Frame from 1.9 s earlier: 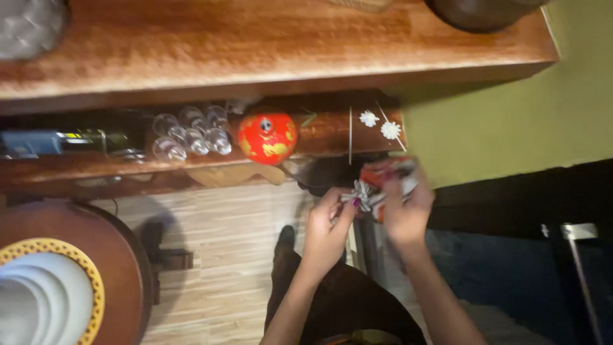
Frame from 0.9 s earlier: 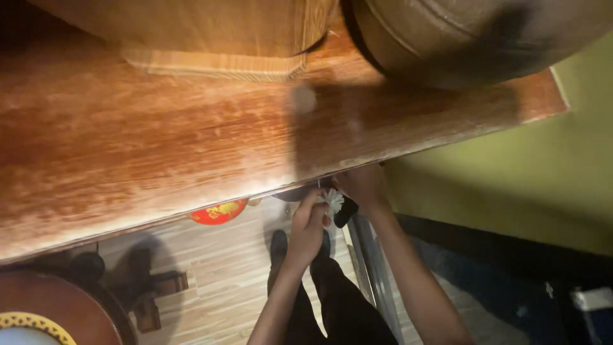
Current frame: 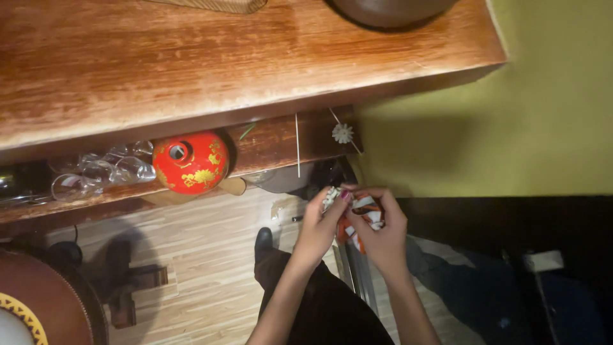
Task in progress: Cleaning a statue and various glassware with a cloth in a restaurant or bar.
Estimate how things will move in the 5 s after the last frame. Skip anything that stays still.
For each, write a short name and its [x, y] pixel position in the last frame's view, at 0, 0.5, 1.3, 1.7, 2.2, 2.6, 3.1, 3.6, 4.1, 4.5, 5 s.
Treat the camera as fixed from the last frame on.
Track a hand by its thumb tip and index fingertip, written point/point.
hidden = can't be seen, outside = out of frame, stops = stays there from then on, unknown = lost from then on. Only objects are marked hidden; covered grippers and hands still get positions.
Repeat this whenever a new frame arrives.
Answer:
orange and white patterned cloth: [362, 218] [363, 226] [329, 244] [347, 231] [333, 215] [311, 195] [332, 216] [315, 254] [280, 237] [221, 238] [189, 228]
white artificial flower head: [331, 198] [339, 234] [290, 240] [291, 235] [290, 214] [291, 214] [289, 220] [257, 225] [224, 231] [192, 237] [143, 246]
white artificial flower head: hidden hidden [309, 236] [325, 213] hidden hidden hidden hidden hidden hidden hidden
thin white stick: [298, 145] [298, 145] [298, 145] [298, 145] [298, 145] [298, 145] [296, 161] [237, 193] [149, 206] [107, 223] [80, 222]
left hand: [345, 198]/[352, 196] [353, 223]/[354, 210] [299, 230]/[310, 227] [285, 227]/[294, 223] [305, 203]/[305, 206] [312, 207]/[307, 205] [308, 230]/[301, 208] [268, 218]/[280, 205] [200, 218]/[215, 223] [169, 237]/[185, 240] [173, 250]/[167, 222]
right hand: [349, 210]/[356, 194] [350, 225]/[351, 204] [309, 252]/[310, 224] [328, 229]/[332, 212] [321, 212]/[315, 196] [294, 187]/[296, 165] [317, 209]/[313, 199] [300, 256]/[292, 248] [285, 187]/[267, 196] [241, 206]/[215, 203] [193, 219]/[184, 177]

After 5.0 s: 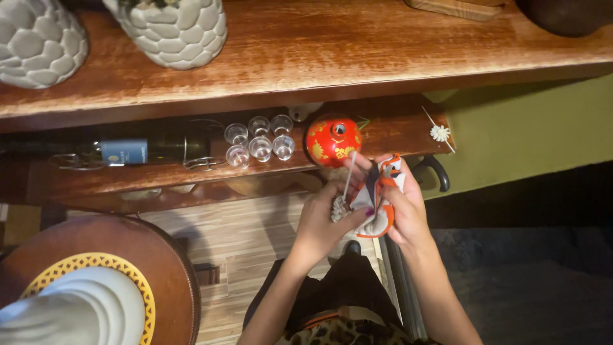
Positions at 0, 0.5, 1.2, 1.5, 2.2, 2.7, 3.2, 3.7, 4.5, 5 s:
orange and white patterned cloth: [377, 196] [370, 210] [443, 211] [423, 220] [430, 234] [422, 236] [429, 230] [437, 232] [446, 237] [443, 235]
white artificial flower head: [339, 209] [346, 210] [346, 203] [346, 200] [376, 207] [379, 213] [377, 200] [377, 193] [395, 199] [395, 197]
white artificial flower head: hidden hidden hidden hidden [394, 211] [395, 217] [398, 205] [408, 212] [419, 216] [417, 213]
thin white stick: [349, 177] [368, 184] [431, 191] [413, 194] [415, 212] hidden hidden hidden hidden hidden
left hand: [368, 212]/[355, 193] [360, 215]/[355, 192] [341, 190]/[342, 204] [370, 206]/[357, 199] [400, 226]/[402, 204] [399, 229]/[397, 209] [403, 218]/[394, 198] [387, 211]/[394, 186] [383, 198]/[398, 187] [385, 198]/[394, 184]
right hand: [379, 190]/[377, 159] [365, 200]/[361, 186] [431, 200]/[434, 180] [414, 209]/[413, 191] [423, 239]/[417, 215] [419, 238]/[408, 216] [415, 230]/[427, 214] [418, 228]/[426, 206] [430, 233]/[439, 216] [428, 232]/[435, 214]

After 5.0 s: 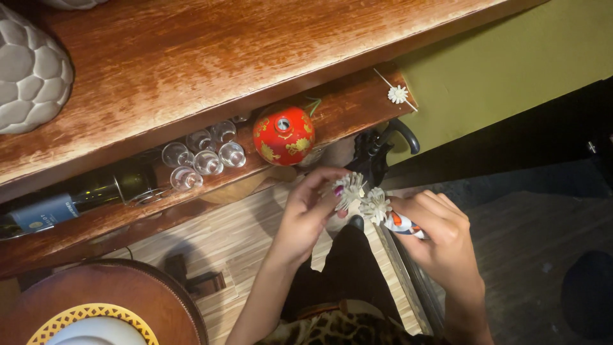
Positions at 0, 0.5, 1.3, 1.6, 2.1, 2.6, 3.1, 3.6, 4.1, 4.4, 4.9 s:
orange and white patterned cloth: [404, 224] [400, 222] [394, 225] [392, 224] [388, 217] [384, 218] [381, 221] [377, 221] [363, 223] [360, 216] [361, 216]
white artificial flower head: [351, 191] [331, 179] [345, 192] [340, 190] [346, 191] [352, 192] [360, 197] [360, 183] [342, 187] [338, 188] [318, 198]
white artificial flower head: [374, 205] [371, 203] [367, 206] [361, 208] [365, 198] hidden hidden hidden hidden hidden hidden
left hand: [340, 195]/[347, 176] [324, 180]/[327, 165] [333, 195]/[339, 180] [328, 194]/[325, 168] [347, 196]/[349, 171] [351, 200]/[350, 180] [364, 206]/[363, 183] [362, 214]/[349, 190] [339, 205]/[327, 177] [332, 204]/[323, 177] [332, 203]/[319, 177]
right hand: [389, 223]/[393, 203] [386, 222]/[390, 203] [381, 225]/[383, 205] [382, 225]/[379, 207] [371, 216]/[374, 198] [367, 214]/[377, 196] [366, 216]/[377, 198] [362, 203]/[360, 194] [350, 208]/[345, 203] [349, 206]/[350, 204] [350, 214]/[347, 198]

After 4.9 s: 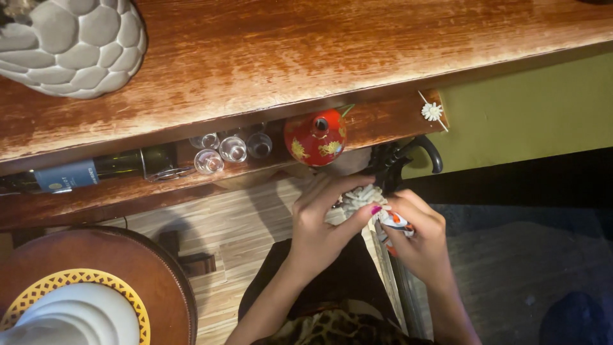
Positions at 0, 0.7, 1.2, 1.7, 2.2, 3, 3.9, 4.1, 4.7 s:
orange and white patterned cloth: [394, 224] [409, 229] [439, 244] [437, 248] [427, 244] [395, 225] [365, 216] [362, 208] [377, 183]
white artificial flower head: [360, 199] [351, 186] [357, 196] [370, 195] [386, 196] [372, 199] [352, 174] [348, 165] [349, 156]
white artificial flower head: hidden [381, 205] [406, 218] [405, 218] [400, 208] hidden hidden hidden hidden
left hand: [374, 207]/[365, 179] [351, 188]/[348, 168] [350, 185]/[364, 173] [366, 195]/[373, 177] [383, 198]/[384, 174] [374, 208]/[367, 181] [355, 191]/[342, 160] [350, 180]/[339, 152] [349, 176]/[341, 151]
right hand: [382, 220]/[383, 204] [408, 228]/[401, 210] [434, 244]/[427, 221] [436, 252]/[427, 230] [420, 240]/[416, 221] [385, 213]/[383, 201] [353, 203]/[349, 178] [350, 197]/[349, 164] [359, 177]/[360, 157]

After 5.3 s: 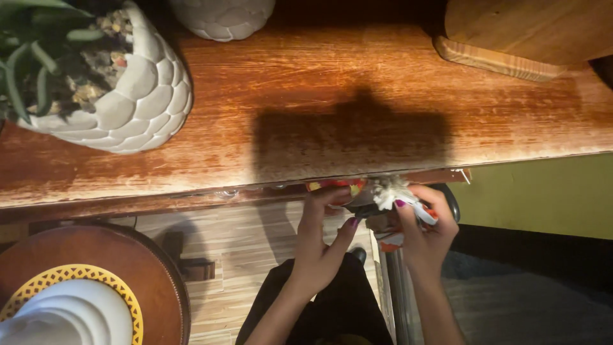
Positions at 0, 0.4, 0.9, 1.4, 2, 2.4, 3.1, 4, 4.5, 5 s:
orange and white patterned cloth: [407, 218] [359, 199] [367, 231] [468, 234] hidden hidden [450, 224] [450, 288] [448, 299] [446, 312]
white artificial flower head: [389, 190] [345, 191] hidden hidden [340, 167] stops
white artificial flower head: [456, 158] [456, 158] [456, 158] [456, 158] [447, 155] [438, 171] [452, 196] [381, 225] [340, 233] [339, 239]
thin white stick: [466, 176] [466, 176] [466, 176] [466, 176] hidden hidden [527, 170] outside hidden hidden
left hand: [353, 221]/[345, 191] [347, 222]/[331, 186] [357, 223]/[354, 210] [451, 222]/[449, 219] [436, 177]/[449, 160] [431, 186]/[439, 175] [445, 200]/[449, 192] [379, 228]/[382, 209] [325, 225]/[342, 211] [329, 233]/[344, 223]
right hand: [402, 202]/[408, 192] [352, 193]/[358, 187] [361, 223]/[362, 204] [463, 217]/[468, 203] [437, 189]/[447, 164] [431, 195]/[435, 190] [452, 206]/[458, 195] [439, 247]/[428, 228] [409, 279]/[395, 255] [419, 289]/[402, 264]

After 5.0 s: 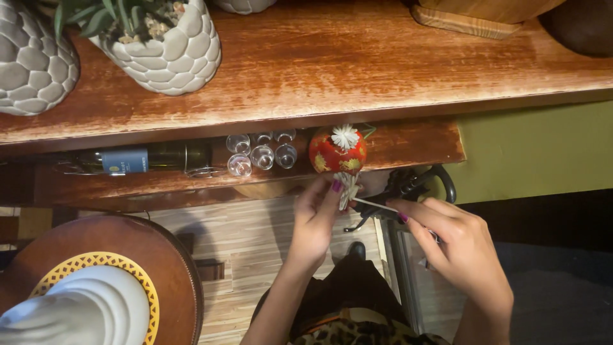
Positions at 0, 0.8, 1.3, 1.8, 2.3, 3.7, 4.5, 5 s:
orange and white patterned cloth: [433, 236] hidden hidden [391, 233] [379, 231] [378, 208] [379, 220] [380, 211]
white artificial flower head: [346, 190] [333, 206] [328, 198] [341, 197] [339, 195] [345, 183] [366, 184] [360, 185]
thin white stick: [375, 204] [348, 206] [343, 204] hidden hidden hidden hidden hidden
left hand: [337, 186]/[349, 181] [343, 215]/[344, 191] [335, 202]/[338, 186] [344, 196]/[350, 181] [343, 203]/[335, 177] [352, 197]/[348, 172] [351, 207]/[352, 198] [344, 199]/[345, 192]
right hand: [411, 221]/[397, 202] [360, 218]/[358, 205] [361, 214]/[355, 200] [366, 210]/[365, 199] [364, 214]/[365, 202] [356, 197]/[356, 182] [359, 204]/[364, 181] [359, 204]/[362, 177]

